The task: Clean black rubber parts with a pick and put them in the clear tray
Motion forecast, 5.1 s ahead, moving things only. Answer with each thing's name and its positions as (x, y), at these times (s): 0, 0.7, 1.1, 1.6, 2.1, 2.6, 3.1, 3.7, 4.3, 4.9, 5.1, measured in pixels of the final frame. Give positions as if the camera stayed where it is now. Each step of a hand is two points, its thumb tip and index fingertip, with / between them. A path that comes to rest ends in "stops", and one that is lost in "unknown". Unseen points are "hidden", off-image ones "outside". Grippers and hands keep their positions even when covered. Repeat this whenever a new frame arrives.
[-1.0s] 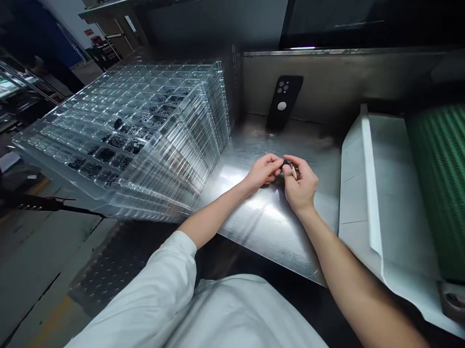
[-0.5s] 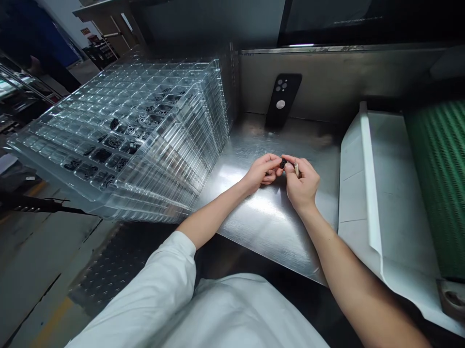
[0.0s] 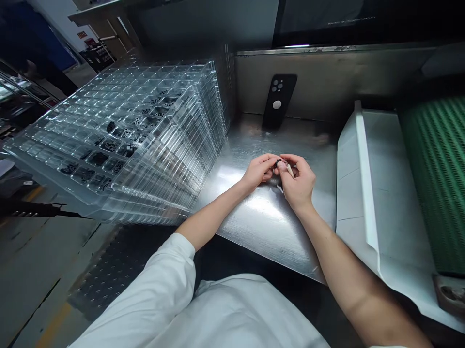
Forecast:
thin pick with pale handle: (290, 170) (297, 168) (295, 167) (283, 164) (279, 163) (278, 163) (278, 163) (279, 164) (279, 163) (291, 170) (293, 170)
small black rubber part: (279, 163) (280, 161) (280, 162) (276, 155) (277, 155) (277, 154) (276, 155) (277, 155) (276, 156) (282, 160) (280, 162)
left hand: (280, 156)/(281, 162) (282, 156)/(282, 158) (284, 159)/(283, 160) (278, 153)/(279, 152) (279, 151)/(279, 153) (280, 151)/(278, 153) (279, 153)/(279, 153) (279, 154)/(279, 154) (279, 154)/(278, 154) (284, 158)/(284, 158) (286, 160)/(285, 161)
right hand: (279, 164)/(280, 158) (286, 161)/(284, 157) (284, 162)/(283, 158) (288, 161)/(279, 169) (282, 163)/(277, 174) (282, 164)/(279, 175) (282, 164)/(280, 177) (282, 163)/(279, 176) (282, 164)/(280, 176) (281, 163)/(281, 169) (284, 163)/(281, 172)

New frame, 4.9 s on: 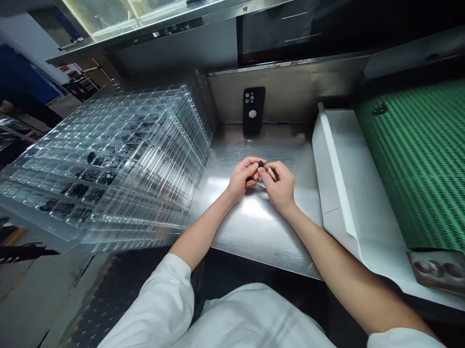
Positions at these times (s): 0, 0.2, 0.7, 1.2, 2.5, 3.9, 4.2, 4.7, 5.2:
thin pick with pale handle: (271, 173) (273, 173) (275, 169) (273, 170) (262, 180) (256, 185) (255, 186) (247, 187) (254, 187)
small black rubber part: (261, 165) (260, 167) (255, 178) (263, 194) hidden (100, 135) (104, 133) hidden hidden
left hand: (261, 164)/(263, 163) (263, 165)/(264, 165) (267, 165)/(258, 168) (274, 181)/(266, 185) unknown
right hand: (261, 168)/(263, 173) (263, 168)/(263, 176) (271, 165)/(269, 171) (269, 167)/(267, 173) (251, 178)/(254, 176) (248, 185)/(249, 183) (247, 186)/(248, 185) (249, 186)/(245, 190) (252, 188)/(246, 189)

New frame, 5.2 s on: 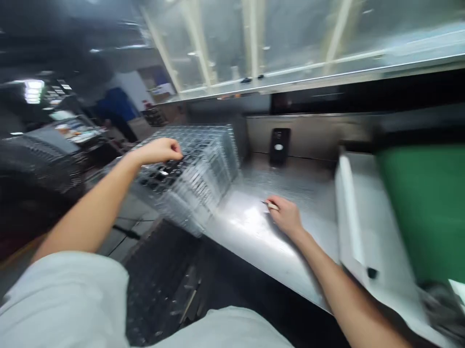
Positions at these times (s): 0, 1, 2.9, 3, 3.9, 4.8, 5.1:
thin pick with pale handle: (271, 206) (264, 206) hidden hidden (281, 199) (284, 199) (285, 199)
small black rubber part: outside outside (296, 191) (266, 199) (273, 201) (274, 196) (275, 195)
small black rubber part: outside outside (293, 197) (264, 205) hidden hidden hidden

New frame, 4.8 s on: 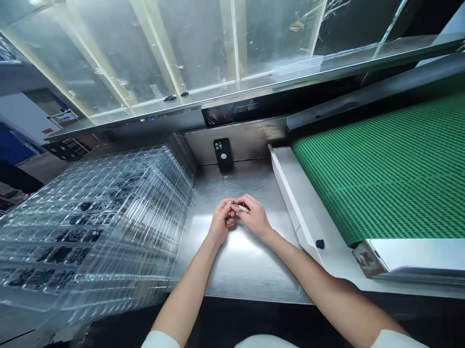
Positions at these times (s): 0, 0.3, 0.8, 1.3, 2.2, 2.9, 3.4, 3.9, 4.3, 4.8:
thin pick with pale handle: (242, 208) (242, 207) (243, 206) (242, 206) (233, 205) (232, 207) (233, 206) (240, 207) (241, 206) (238, 211)
small black rubber part: (232, 208) (233, 207) (233, 206) (232, 203) (227, 201) (227, 202) (227, 202) (231, 202) (232, 203) (219, 206)
left hand: (233, 202)/(234, 202) (232, 203)/(234, 201) (233, 206)/(235, 199) (231, 205)/(232, 199) (225, 203)/(227, 197) (225, 203)/(227, 198) (226, 204)/(228, 198) (229, 205)/(232, 199) (234, 205)/(234, 203) (220, 202)/(219, 202)
right hand: (234, 205)/(235, 208) (235, 205)/(235, 209) (234, 204)/(235, 209) (235, 203)/(234, 207) (232, 204)/(241, 215) (233, 205)/(241, 215) (233, 204)/(241, 215) (232, 204)/(235, 211) (235, 204)/(238, 211) (234, 209)/(231, 207)

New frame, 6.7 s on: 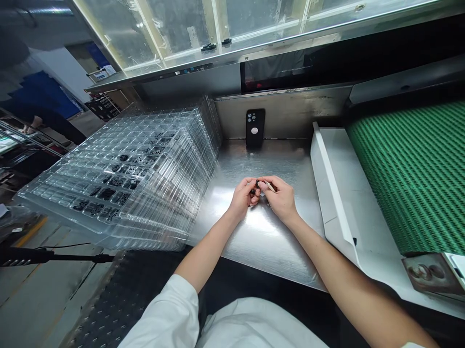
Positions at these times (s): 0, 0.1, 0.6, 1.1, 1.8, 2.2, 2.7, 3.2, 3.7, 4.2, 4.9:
thin pick with pale handle: (270, 187) (269, 187) (271, 185) (271, 185) (272, 184) (260, 181) (257, 182) (257, 182) (257, 182) (256, 184) (267, 186)
right hand: (260, 183)/(258, 181) (259, 183)/(256, 181) (262, 182)/(258, 180) (263, 183)/(259, 181) (263, 182)/(260, 179) (261, 182)/(259, 189) (259, 182)/(263, 193) stops

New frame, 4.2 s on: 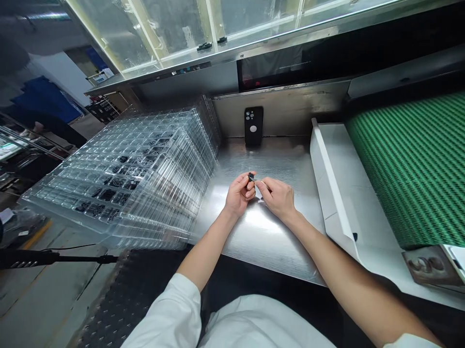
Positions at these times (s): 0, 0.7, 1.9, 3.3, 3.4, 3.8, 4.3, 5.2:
thin pick with pale handle: (256, 182) (266, 183) (268, 185) (270, 184) stops
small black rubber part: (251, 177) (257, 180) (254, 184) (257, 179) (258, 179) (256, 180) (254, 179) (241, 189)
left hand: (251, 176)/(254, 174) (257, 180)/(262, 178) (256, 178)/(259, 182) (257, 179)/(259, 177) (258, 179)/(260, 177) (256, 178)/(257, 179) (253, 177)/(256, 178) (244, 171)/(243, 186)
right hand: (258, 181)/(264, 192) (258, 181)/(265, 190) (260, 181)/(261, 188) (260, 180)/(261, 185) stops

